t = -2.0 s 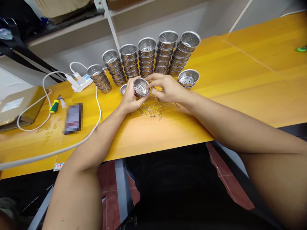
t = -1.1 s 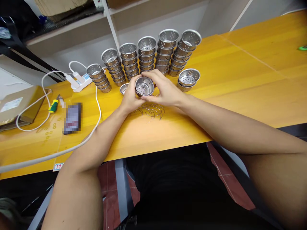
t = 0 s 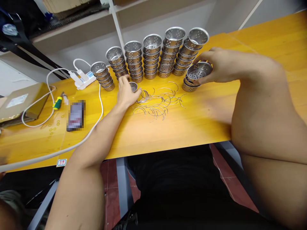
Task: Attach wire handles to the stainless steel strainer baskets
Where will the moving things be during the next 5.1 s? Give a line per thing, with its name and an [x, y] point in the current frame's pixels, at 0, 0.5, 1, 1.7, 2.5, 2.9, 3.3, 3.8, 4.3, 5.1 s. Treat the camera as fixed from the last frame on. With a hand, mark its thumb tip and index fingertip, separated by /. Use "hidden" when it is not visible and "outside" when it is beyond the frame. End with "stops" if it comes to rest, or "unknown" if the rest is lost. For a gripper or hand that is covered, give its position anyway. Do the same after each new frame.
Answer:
perforated steel strainer basket: [132, 88] [133, 82] [138, 82] [137, 83] [141, 83] [140, 83] [145, 86] [149, 88] [146, 87] [147, 86]
curved wire handle: hidden hidden hidden [150, 95] [153, 74] [152, 76] [150, 78] [150, 80] [149, 85] [149, 83]
left hand: [139, 91]/[128, 77] [142, 87]/[127, 71] [147, 89]/[132, 71] [148, 92]/[136, 75] [147, 93]/[137, 73] [149, 95]/[138, 73] [153, 95]/[145, 78] [157, 102]/[149, 78] [153, 95]/[148, 81] [155, 98]/[149, 79]
right hand: [194, 85]/[191, 71] [183, 68]/[183, 59] [151, 99]/[147, 97] [153, 97]/[152, 98] [152, 77]/[154, 75] [150, 78]/[154, 78] [147, 80]/[152, 81] [145, 81]/[153, 82] [152, 90]/[151, 87] [147, 86]/[151, 82]

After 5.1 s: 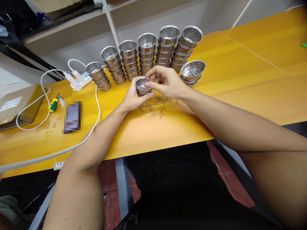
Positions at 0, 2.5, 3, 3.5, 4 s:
perforated steel strainer basket: [143, 86] [195, 65] [196, 63] stops
right hand: [142, 87]/[147, 82] [184, 82]/[188, 65] [185, 82]/[189, 53] [203, 45]/outside [178, 58]/[180, 39]

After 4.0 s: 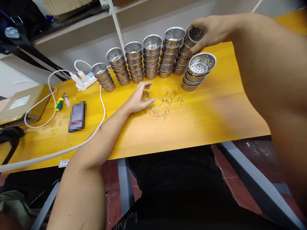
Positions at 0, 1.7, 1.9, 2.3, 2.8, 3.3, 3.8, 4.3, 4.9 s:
tall stack of steel strainer baskets: [185, 56] hidden [207, 102] [171, 103] [143, 82] [127, 83] [126, 81] [124, 82] [124, 79]
perforated steel strainer basket: [195, 36] hidden [229, 94] [186, 98] [150, 71] [129, 72] [131, 66] [128, 68] [140, 47]
left hand: [155, 102]/[152, 85] [157, 104]/[153, 85] [164, 121]/[167, 94] [168, 119]/[172, 99] [151, 97]/[142, 73] [137, 95]/[128, 77] [137, 88]/[127, 76] [137, 85]/[124, 73] [133, 81]/[115, 61]

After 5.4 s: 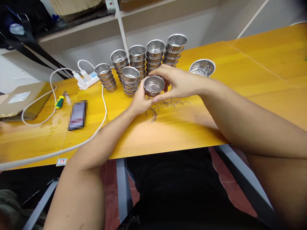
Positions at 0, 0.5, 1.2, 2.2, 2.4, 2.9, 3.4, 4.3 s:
perforated steel strainer basket: [154, 86] [147, 87] [144, 85] [147, 88] [146, 89] [147, 86] [148, 88] [148, 90]
curved wire handle: hidden hidden [153, 99] [158, 73] [157, 74] [155, 77] [153, 80] [151, 85]
left hand: [157, 101]/[150, 74] [154, 95]/[143, 79] [150, 93]/[140, 78] [154, 99]/[145, 77] [154, 99]/[147, 79] [153, 97]/[146, 78] [156, 102]/[147, 78] [156, 98]/[150, 82]
right hand: [152, 102]/[145, 80] [157, 96]/[150, 84] [156, 102]/[156, 104] [156, 78]/[157, 75] [155, 79]/[154, 74] [152, 81]/[153, 77] [149, 81]/[155, 82] [147, 85]/[150, 86]

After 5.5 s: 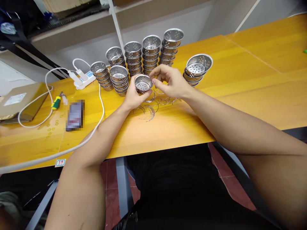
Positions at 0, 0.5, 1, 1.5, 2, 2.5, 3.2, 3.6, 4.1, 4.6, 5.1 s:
perforated steel strainer basket: [200, 65] [200, 65] [200, 65] [200, 65] [204, 61] [215, 59] [218, 59] stops
short stack of steel strainer baskets: [192, 80] [192, 80] [192, 80] [192, 80] [198, 76] [205, 73] [202, 77] stops
perforated steel strainer basket: [143, 84] [143, 84] [148, 86] [159, 80] [166, 76] [177, 77] [184, 75] stops
curved wire handle: [149, 80] [146, 87] hidden hidden hidden hidden hidden hidden hidden hidden hidden
left hand: [150, 93]/[142, 75] [150, 93]/[142, 74] [153, 100]/[145, 75] [152, 97]/[146, 76] [152, 97]/[149, 81] [152, 98]/[150, 82] [151, 99]/[150, 87] [147, 96]/[151, 90] [147, 96]/[151, 91] [149, 97]/[152, 91] [148, 90]/[150, 83]
right hand: [146, 84]/[148, 79] [149, 93]/[144, 89] [145, 100]/[141, 74] [152, 91]/[155, 71] [159, 84]/[163, 67] [172, 86]/[174, 75] [160, 93]/[156, 88] [176, 80]/[170, 80] unknown

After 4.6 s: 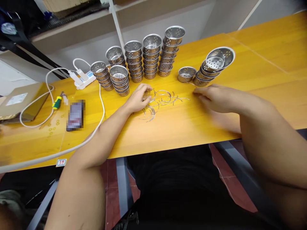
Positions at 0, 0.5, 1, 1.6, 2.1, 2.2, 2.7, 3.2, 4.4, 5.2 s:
perforated steel strainer basket: [119, 73] [119, 73] [121, 73] [128, 69] [142, 79] [142, 80] [141, 82] [142, 84] [144, 84] [145, 87]
curved wire handle: hidden hidden hidden [145, 98] [153, 90] [153, 87] [154, 74] [154, 70] [150, 75] [148, 81]
left hand: [149, 97]/[152, 91] [149, 90]/[150, 82] [131, 77]/[122, 67] [138, 79]/[121, 58] [150, 93]/[137, 68] [150, 93]/[138, 69] [152, 92]/[140, 70] [152, 94]/[142, 75] [153, 92]/[143, 75] [154, 95]/[147, 80]
right hand: [200, 96]/[192, 99] [172, 110]/[164, 110] [153, 101]/[154, 95] [147, 102]/[147, 104] [156, 94]/[153, 94] [156, 89]/[154, 90] [154, 76]/[155, 75] [155, 72]/[153, 70] [150, 78]/[151, 78] [146, 81]/[148, 83]

